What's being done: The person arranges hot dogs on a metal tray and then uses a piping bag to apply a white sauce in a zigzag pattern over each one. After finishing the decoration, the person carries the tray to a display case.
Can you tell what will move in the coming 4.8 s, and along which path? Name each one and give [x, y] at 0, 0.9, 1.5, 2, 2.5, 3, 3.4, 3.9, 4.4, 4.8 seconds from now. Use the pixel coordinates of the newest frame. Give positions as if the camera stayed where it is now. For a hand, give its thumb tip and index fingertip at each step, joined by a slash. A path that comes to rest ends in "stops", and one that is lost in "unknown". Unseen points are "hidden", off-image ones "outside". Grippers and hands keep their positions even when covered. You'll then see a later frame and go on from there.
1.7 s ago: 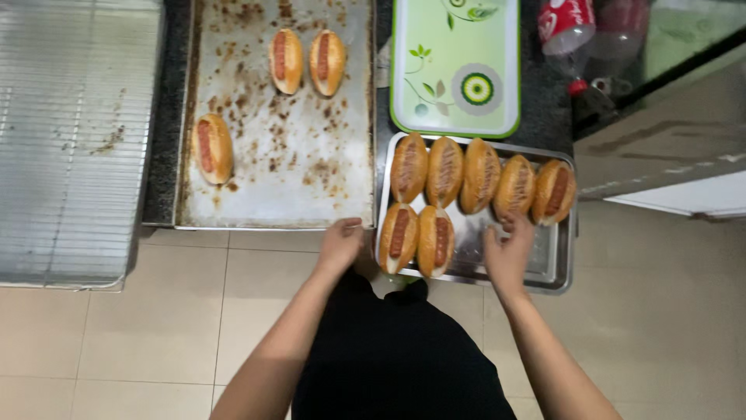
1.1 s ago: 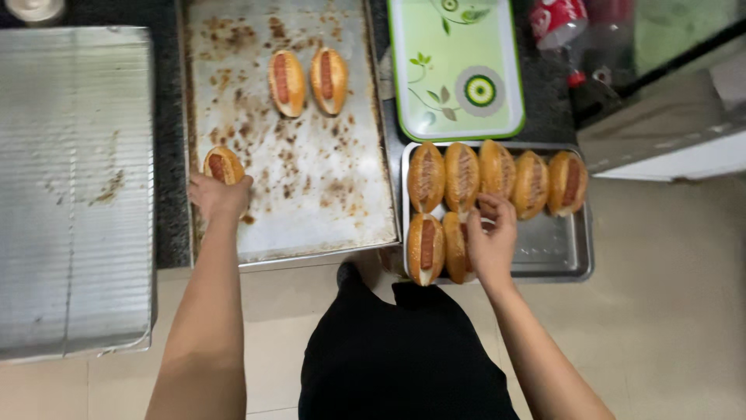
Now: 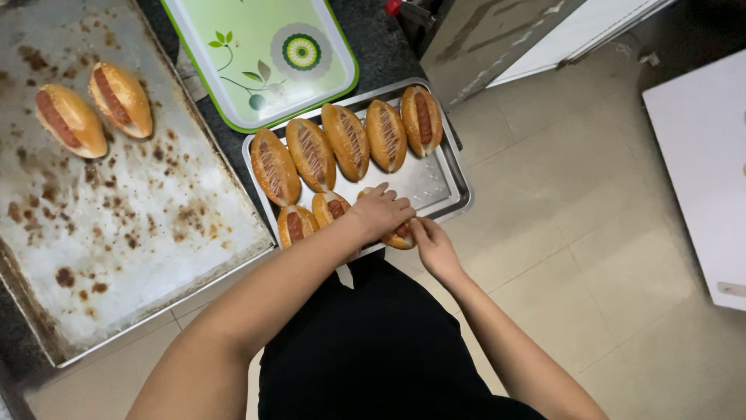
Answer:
hot dog bun with sausage: [394, 226] [377, 216] stops
left hand: [397, 221]/[408, 214] [295, 241]/[293, 200] [322, 253]/[311, 211] [330, 248]/[320, 206] [330, 248]/[324, 207] [306, 233]/[291, 197] [322, 242]/[306, 208] [331, 245]/[315, 209] [263, 203]/[238, 178] [139, 129]/[65, 135]
right hand: [414, 220]/[407, 222] [409, 181]/[413, 173] [369, 161]/[394, 110] [372, 155]/[397, 105] [370, 156]/[390, 107] [407, 155]/[432, 109] [408, 144]/[436, 104] [400, 147]/[431, 104] [363, 167]/[384, 130] [292, 178]/[300, 140]

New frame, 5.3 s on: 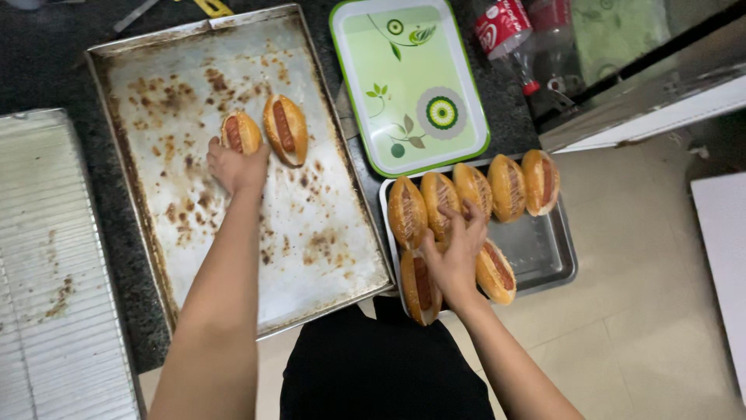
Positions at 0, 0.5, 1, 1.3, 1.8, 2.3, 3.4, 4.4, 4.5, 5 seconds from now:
hot dog bun with sausage: [494, 272] [494, 272] [494, 272] [494, 272] [494, 272] [494, 272] [480, 254] [493, 260] stops
hot dog bun with sausage: [240, 138] [410, 256] [539, 252] [521, 255] [510, 247] [515, 248] [536, 249] stops
left hand: [269, 140]/[207, 130] [383, 278]/[393, 199] [467, 257]/[475, 192] [458, 277]/[457, 217] [426, 277]/[408, 232] [457, 288]/[445, 248] [438, 286]/[425, 246] [467, 287]/[483, 261] [464, 289]/[485, 262] [459, 286]/[476, 264]
right hand: [426, 234]/[441, 209] [412, 289]/[414, 220] [514, 267]/[544, 239] [499, 267]/[530, 248] [494, 261]/[522, 242] [497, 262]/[524, 241] [459, 267]/[486, 230] [495, 276]/[507, 258] stops

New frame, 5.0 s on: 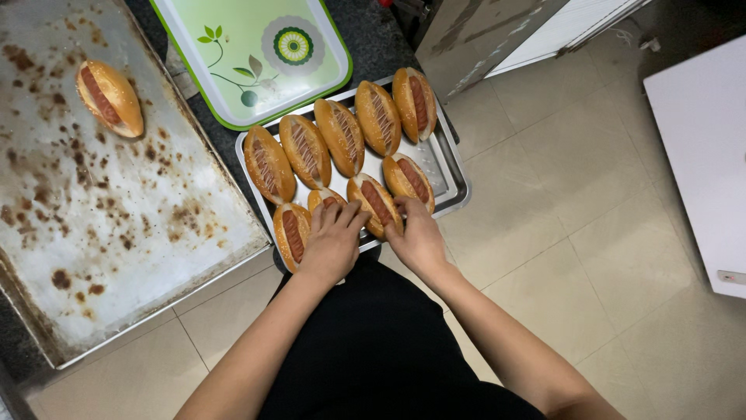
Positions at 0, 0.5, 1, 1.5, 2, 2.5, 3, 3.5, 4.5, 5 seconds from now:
hot dog bun with sausage: [374, 205] [372, 206] [365, 200] [361, 215] [373, 217] [370, 214] [370, 204] [376, 208] [371, 208] [369, 207]
left hand: [352, 237]/[366, 211] [353, 241]/[363, 213] [351, 240]/[351, 210] [317, 236]/[305, 205] [326, 238]/[318, 209] [324, 222]/[310, 198] [328, 221]/[311, 195] [338, 220]/[311, 188] [326, 224]/[311, 194] [325, 227]/[312, 198]
right hand: [389, 223]/[400, 199] [382, 221]/[393, 198] [357, 220]/[380, 183] [384, 239]/[357, 190] [384, 227]/[353, 227] [360, 228]/[380, 184] [365, 226]/[376, 178] [414, 188]/[432, 162] [368, 241]/[387, 205] [369, 237]/[392, 209]

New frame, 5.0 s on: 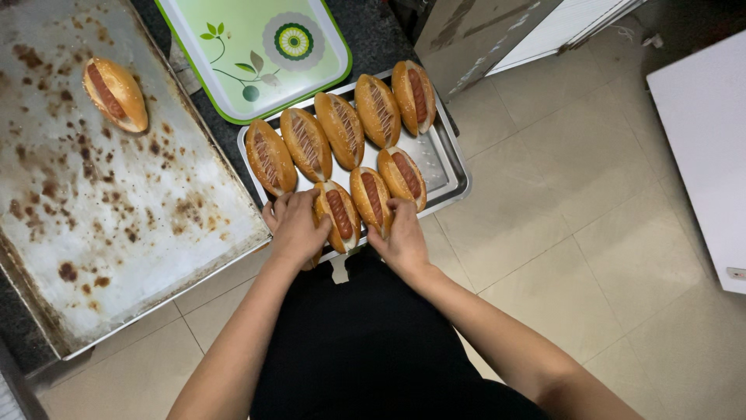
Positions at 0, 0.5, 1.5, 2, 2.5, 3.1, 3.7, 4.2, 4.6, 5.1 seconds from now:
hot dog bun with sausage: [115, 94] [115, 94] [115, 94] [116, 86] [318, 173] [448, 177] [430, 165] [430, 161] [427, 165] [426, 166]
left hand: [326, 219]/[314, 191] [327, 219]/[313, 192] [169, 118]/[106, 125] [156, 90]/[100, 97] [304, 205]/[310, 149] [382, 192]/[405, 140] [393, 185]/[410, 172] [396, 187]/[407, 182] [394, 186]/[407, 185] [394, 194]/[417, 184]
right hand: [371, 229]/[393, 201] [371, 232]/[391, 200] [358, 171]/[367, 153] [363, 190]/[369, 179] [338, 218]/[354, 151] [437, 203]/[461, 176] [415, 187]/[446, 168] [419, 184]/[444, 166] [419, 189]/[443, 170] [414, 189]/[442, 172]

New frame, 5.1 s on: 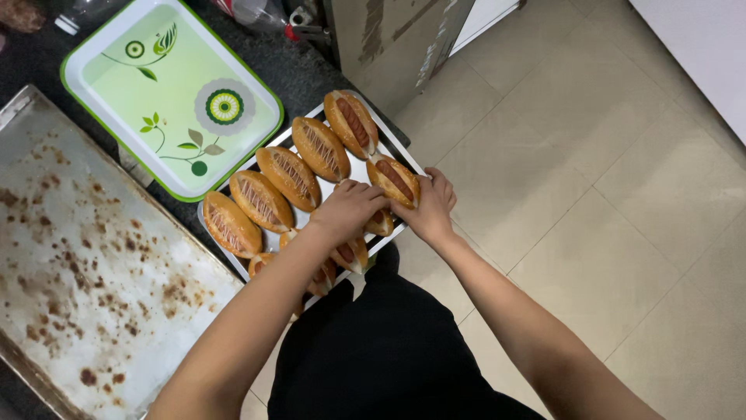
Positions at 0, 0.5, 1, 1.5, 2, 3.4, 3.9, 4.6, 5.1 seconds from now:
left hand: [368, 218]/[387, 203] [344, 103]/[329, 78] [350, 101]/[340, 85] [352, 103]/[335, 81] [277, 206]/[277, 193] [107, 266]/[141, 236] [149, 160]/[159, 147] [160, 81]/[160, 64] [146, 110]/[151, 95]
right hand: [390, 205]/[415, 179] [391, 213]/[419, 179] [397, 213]/[422, 187] [398, 212]/[427, 181] [337, 229]/[332, 233] [183, 258]/[188, 246] [176, 97]/[179, 91] outside outside

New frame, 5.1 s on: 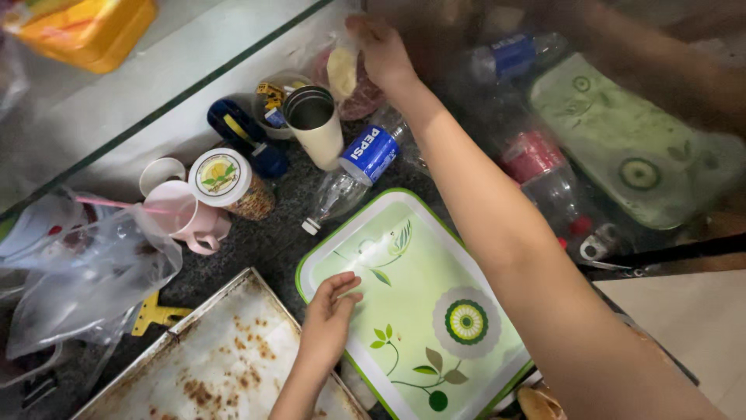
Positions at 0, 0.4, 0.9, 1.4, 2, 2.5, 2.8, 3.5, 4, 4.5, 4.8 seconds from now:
piping bag of white sauce: [342, 72] [386, 311] outside outside outside outside outside outside outside outside [745, 389]
left hand: [349, 299]/[351, 277] [381, 377]/[348, 335] outside outside outside outside outside outside outside outside outside/[464, 417]
right hand: [351, 13]/[343, 6] [413, 265]/[385, 252] outside outside outside outside outside outside outside outside outside

